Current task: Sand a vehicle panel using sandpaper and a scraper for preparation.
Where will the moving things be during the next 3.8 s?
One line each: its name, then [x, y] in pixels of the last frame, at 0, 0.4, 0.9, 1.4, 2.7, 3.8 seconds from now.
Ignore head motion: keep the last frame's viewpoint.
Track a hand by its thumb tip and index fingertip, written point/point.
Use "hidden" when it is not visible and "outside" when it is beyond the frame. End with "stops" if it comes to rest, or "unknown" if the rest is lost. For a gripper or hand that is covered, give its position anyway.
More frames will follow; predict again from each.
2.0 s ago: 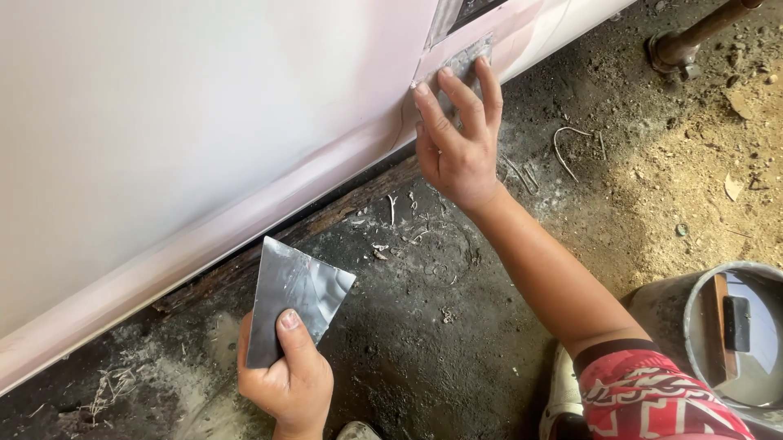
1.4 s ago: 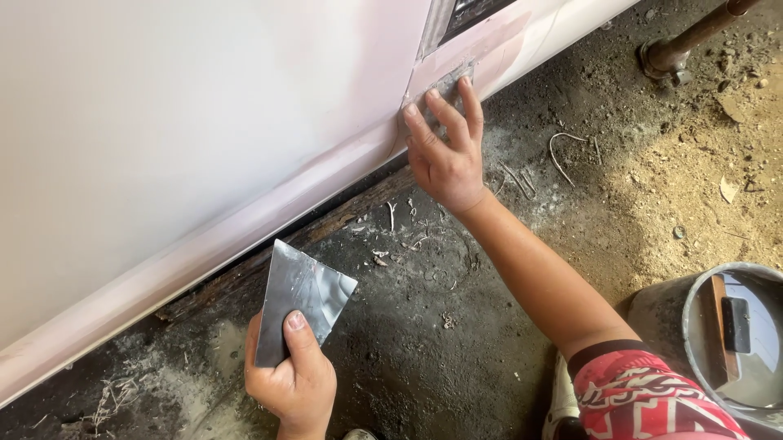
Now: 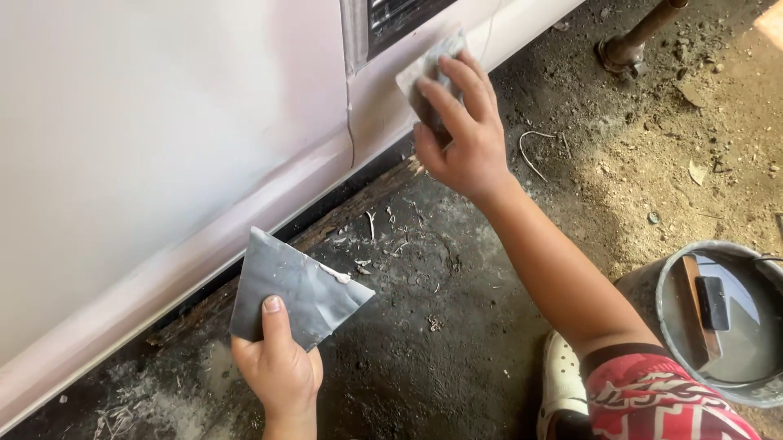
small metal scraper blade: [436, 83] [424, 85] [419, 94] [448, 79] [447, 73] [426, 83]
right hand: [427, 126]/[426, 86] [412, 118]/[409, 81] [405, 128]/[403, 94] [444, 114]/[439, 79] [432, 106]/[432, 66] [416, 118]/[412, 80]

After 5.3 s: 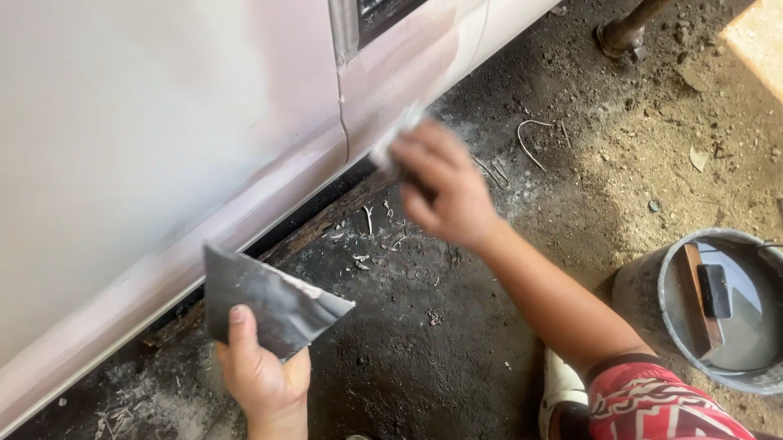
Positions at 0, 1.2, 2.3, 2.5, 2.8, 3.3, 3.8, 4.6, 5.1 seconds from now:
large metal scraper blade: [269, 301] [282, 295] [287, 298] [286, 297] [289, 289] [294, 293] [287, 297] [291, 292] [293, 288]
small metal scraper blade: [401, 147] [409, 103] [443, 59] [437, 68] [426, 100] [424, 41] [411, 81] [457, 78] [412, 159]
left hand: [244, 313]/[238, 285] [254, 302]/[250, 277] [260, 304]/[256, 281] [259, 304]/[254, 281] [264, 294]/[259, 271] [270, 300]/[267, 274] [261, 305]/[259, 281] [268, 300]/[268, 276] [269, 296]/[269, 270]
right hand: [413, 183]/[396, 146] [404, 135]/[393, 99] [434, 98]/[427, 55] [429, 107]/[420, 69] [427, 124]/[419, 90] [420, 88]/[411, 40] [415, 116]/[397, 80] [452, 95]/[458, 57] [416, 164]/[419, 131]

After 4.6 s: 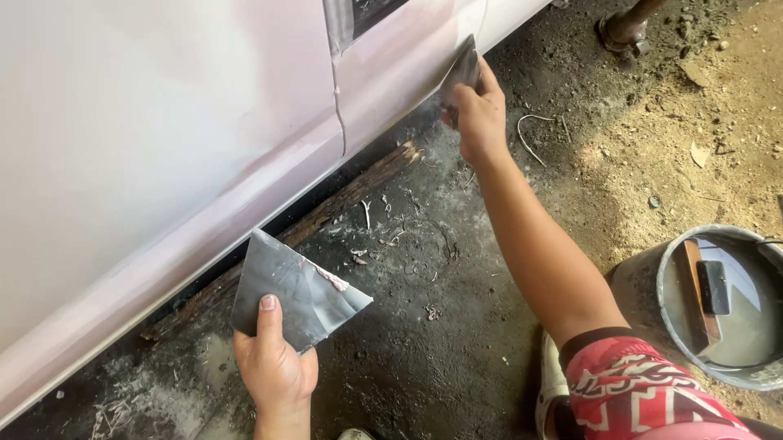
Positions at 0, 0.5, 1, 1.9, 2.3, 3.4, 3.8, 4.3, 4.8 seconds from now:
large metal scraper blade: [292, 292] [294, 288] [295, 289] [299, 286] [301, 287] [298, 291] [297, 290] [302, 291] [312, 292]
small metal scraper blade: [461, 76] [414, 158] [375, 153] [417, 132] [459, 71] [416, 111] [405, 133] [406, 61] [407, 69]
left hand: [269, 300]/[269, 275] [270, 296]/[270, 270] [274, 295]/[275, 273] [278, 292]/[280, 273] [279, 294]/[283, 276] [278, 297]/[278, 276] [277, 298]/[276, 276] [281, 298]/[284, 276] [291, 297]/[295, 277]
right hand: [455, 93]/[462, 55] [419, 163]/[422, 130] [387, 142]/[377, 137] [417, 148]/[415, 114] [453, 88]/[463, 48] [416, 128]/[418, 85] [402, 149]/[399, 127] [407, 92]/[390, 59] [415, 106]/[392, 54]

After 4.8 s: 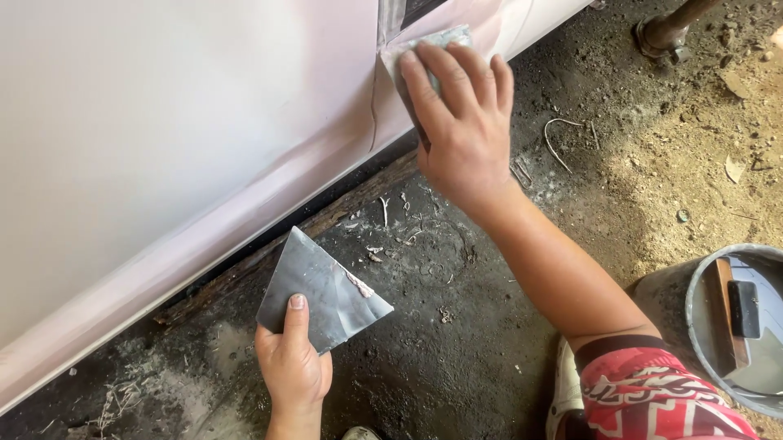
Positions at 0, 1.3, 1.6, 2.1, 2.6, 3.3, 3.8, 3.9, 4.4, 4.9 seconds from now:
large metal scraper blade: [317, 293] [357, 318] [338, 302] [254, 304] [309, 288] [304, 283] [272, 292] [278, 285] [313, 269] [302, 248]
small metal scraper blade: [426, 73] [402, 91] [382, 188] [380, 285] [391, 119] [367, 268] [330, 342] [330, 338] [345, 267] [327, 264]
left hand: [296, 298]/[300, 277] [333, 306]/[341, 291] [311, 298]/[318, 276] [232, 318]/[222, 291] [293, 299]/[302, 291] [289, 291]/[289, 276] [274, 316]/[259, 281] [278, 309]/[262, 274] [301, 277]/[315, 258] [308, 262]/[298, 246]
right hand: [431, 111]/[412, 58] [420, 92]/[417, 69] [411, 202]/[379, 181] [408, 288]/[368, 290] [406, 129]/[393, 91] [388, 281]/[367, 251] [347, 354]/[315, 328] [346, 356]/[311, 332] [356, 303]/[330, 297] [339, 282]/[312, 254]

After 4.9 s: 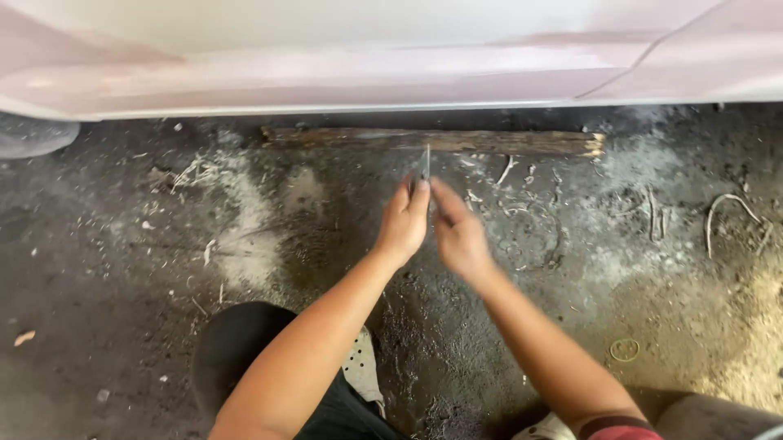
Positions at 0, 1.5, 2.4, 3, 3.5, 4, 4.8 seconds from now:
large metal scraper blade: [423, 171] [423, 206] [452, 182] [497, 175] [500, 237] [506, 228] [525, 225]
small metal scraper blade: [437, 196] [476, 199] [501, 207] [523, 205] [529, 251] [537, 246] [555, 243]
left hand: [423, 184]/[419, 169] [404, 188]/[405, 184] [446, 162]/[457, 184] [380, 134]/[358, 138] [38, 47]/[10, 52] [155, 44]/[123, 62] [344, 51]/[293, 77]
right hand: [436, 216]/[430, 180] [488, 195]/[488, 171] [509, 189]/[506, 184] [520, 183]/[536, 187] [530, 249]/[523, 237] [541, 246]/[538, 234] [555, 241]/[557, 228]

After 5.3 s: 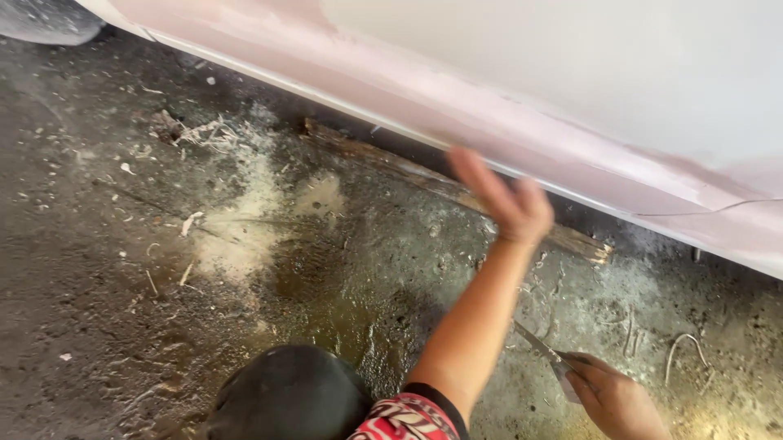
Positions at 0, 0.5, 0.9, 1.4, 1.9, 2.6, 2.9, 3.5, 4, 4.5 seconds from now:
large metal scraper blade: [540, 345] [538, 336] [544, 339] [541, 337] [517, 310] [579, 353] [613, 331] [622, 302] [621, 317] [640, 307]
small metal scraper blade: [566, 378] [566, 368] [571, 371] [568, 366] [542, 325] hidden hidden hidden hidden hidden
left hand: [525, 174]/[466, 152] [374, 51]/[310, 58] [510, 109]/[421, 105] [477, 144]/[465, 140] [415, 86]/[409, 86] [340, 16]/[282, 27] [444, 62]/[370, 64] [284, 41]/[240, 57] [319, 34]/[260, 42] [476, 93]/[402, 92]
right hand: [574, 377]/[571, 362] [569, 370]/[566, 352] [577, 372]/[574, 356] [573, 368]/[569, 355] [547, 333]/[543, 321] [622, 345]/[617, 327] [649, 350]/[642, 329] [680, 318]/[663, 295] [678, 299]/[662, 277] [687, 291]/[673, 271]

